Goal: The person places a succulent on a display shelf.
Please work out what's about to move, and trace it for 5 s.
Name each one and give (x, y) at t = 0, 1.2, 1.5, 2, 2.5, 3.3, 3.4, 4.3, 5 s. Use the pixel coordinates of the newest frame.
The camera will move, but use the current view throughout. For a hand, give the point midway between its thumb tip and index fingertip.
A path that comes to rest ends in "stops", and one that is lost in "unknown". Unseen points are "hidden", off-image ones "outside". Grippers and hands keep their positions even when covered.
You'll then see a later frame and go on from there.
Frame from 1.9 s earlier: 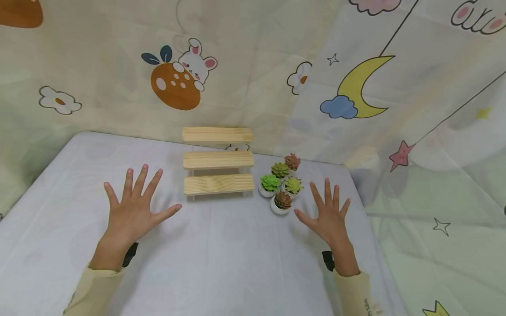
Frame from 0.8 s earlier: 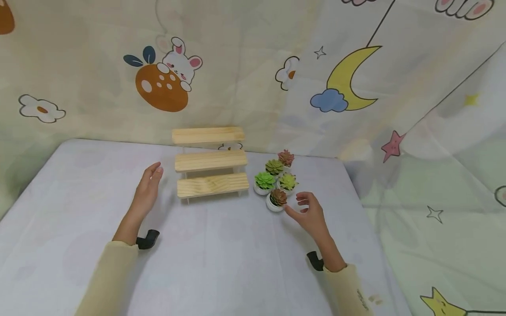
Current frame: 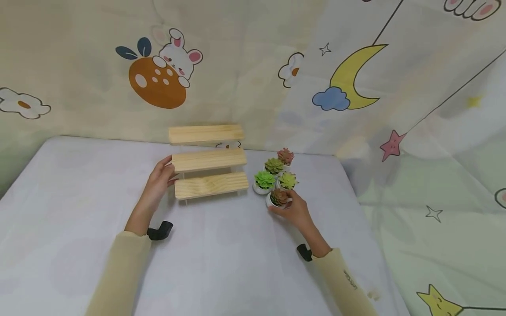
red-brown succulent in round white pot: (277, 199) (252, 164) (232, 140) (199, 126) (195, 124) stops
right hand: (278, 200) (252, 165) (230, 140) (199, 126) (194, 125) (227, 137) (237, 139) (290, 179) (291, 186)

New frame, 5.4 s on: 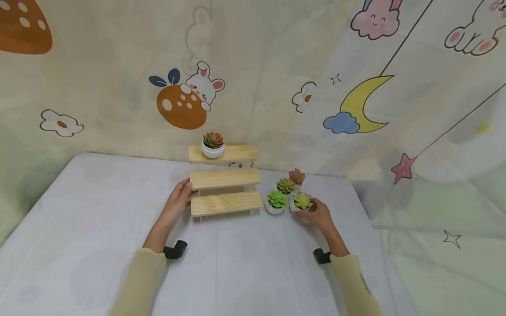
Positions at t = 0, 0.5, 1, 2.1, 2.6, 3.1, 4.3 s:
yellow-green succulent in round white pot: (301, 203) (301, 192) (288, 172) (242, 143) stops
right hand: (305, 206) (304, 193) (289, 173) (244, 144) (238, 147) (261, 151) (305, 183)

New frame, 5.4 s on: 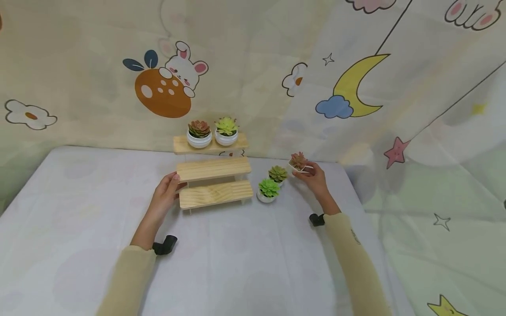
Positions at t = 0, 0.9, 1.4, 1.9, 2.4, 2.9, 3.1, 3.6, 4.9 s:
pink succulent in square white pot: (298, 163) (266, 153) (219, 161) (200, 161) stops
right hand: (301, 166) (272, 159) (225, 164) (206, 162) (205, 162) (223, 168) (239, 168) (282, 171) (281, 178)

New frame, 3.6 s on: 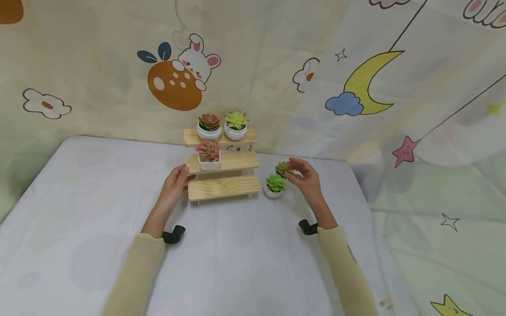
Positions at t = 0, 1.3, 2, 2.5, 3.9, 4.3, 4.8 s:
olive-green succulent in round white pot: (283, 170) (285, 173) (291, 171) (294, 165) (240, 155) stops
right hand: (290, 167) (287, 174) (291, 172) (294, 166) (241, 156) (241, 155) (253, 153)

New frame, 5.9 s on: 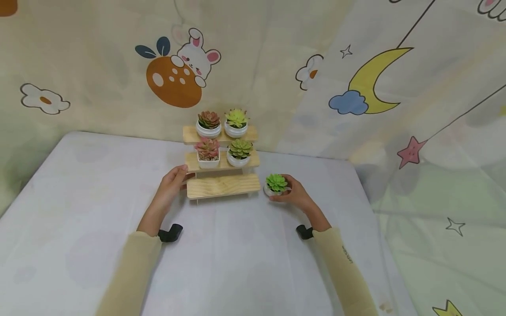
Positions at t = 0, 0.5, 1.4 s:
bright green succulent in round white pot: (276, 186) (277, 186) (240, 180)
right hand: (277, 187) (278, 186) (241, 180)

